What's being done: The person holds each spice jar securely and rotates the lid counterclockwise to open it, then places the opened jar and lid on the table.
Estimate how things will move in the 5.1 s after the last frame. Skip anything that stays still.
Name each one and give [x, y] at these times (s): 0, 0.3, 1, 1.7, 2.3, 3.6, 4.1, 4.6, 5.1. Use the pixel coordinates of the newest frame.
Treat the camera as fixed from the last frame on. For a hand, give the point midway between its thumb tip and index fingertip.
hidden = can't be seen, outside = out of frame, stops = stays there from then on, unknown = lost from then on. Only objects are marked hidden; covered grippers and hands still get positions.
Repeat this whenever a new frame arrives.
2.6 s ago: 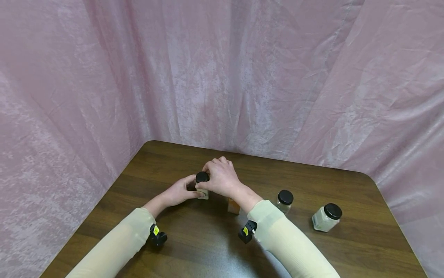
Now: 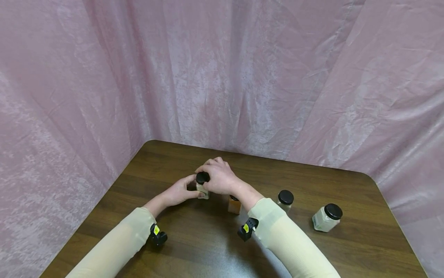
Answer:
black jar lid with white liner: [203, 177] [203, 176] [203, 171] [199, 176] [197, 192] [201, 223] [202, 222] [201, 220] [198, 221]
right hand: [199, 178] [199, 178] [199, 173] [196, 177] [194, 195] [198, 222] stops

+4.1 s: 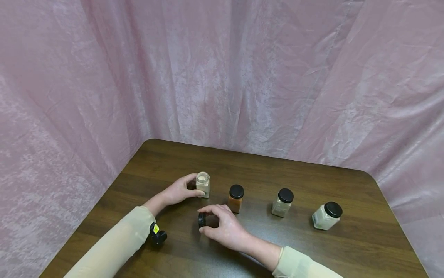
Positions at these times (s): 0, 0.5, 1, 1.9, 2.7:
black jar lid with white liner: [202, 221] [201, 218] [198, 219] [195, 222] [193, 222]

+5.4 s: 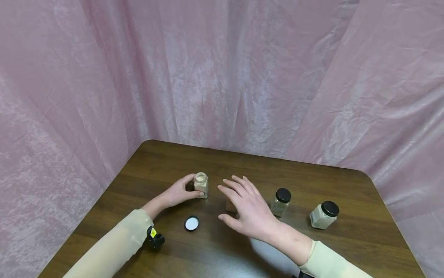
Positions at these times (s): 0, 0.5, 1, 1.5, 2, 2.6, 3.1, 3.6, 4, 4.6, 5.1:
left hand: [201, 185] [196, 175] [190, 165] [205, 176] [224, 196] [230, 195] [232, 195] [233, 195] [234, 197] stops
right hand: [217, 200] [234, 191] [244, 185] [247, 184] [245, 187] [238, 190] [234, 192] [232, 191] stops

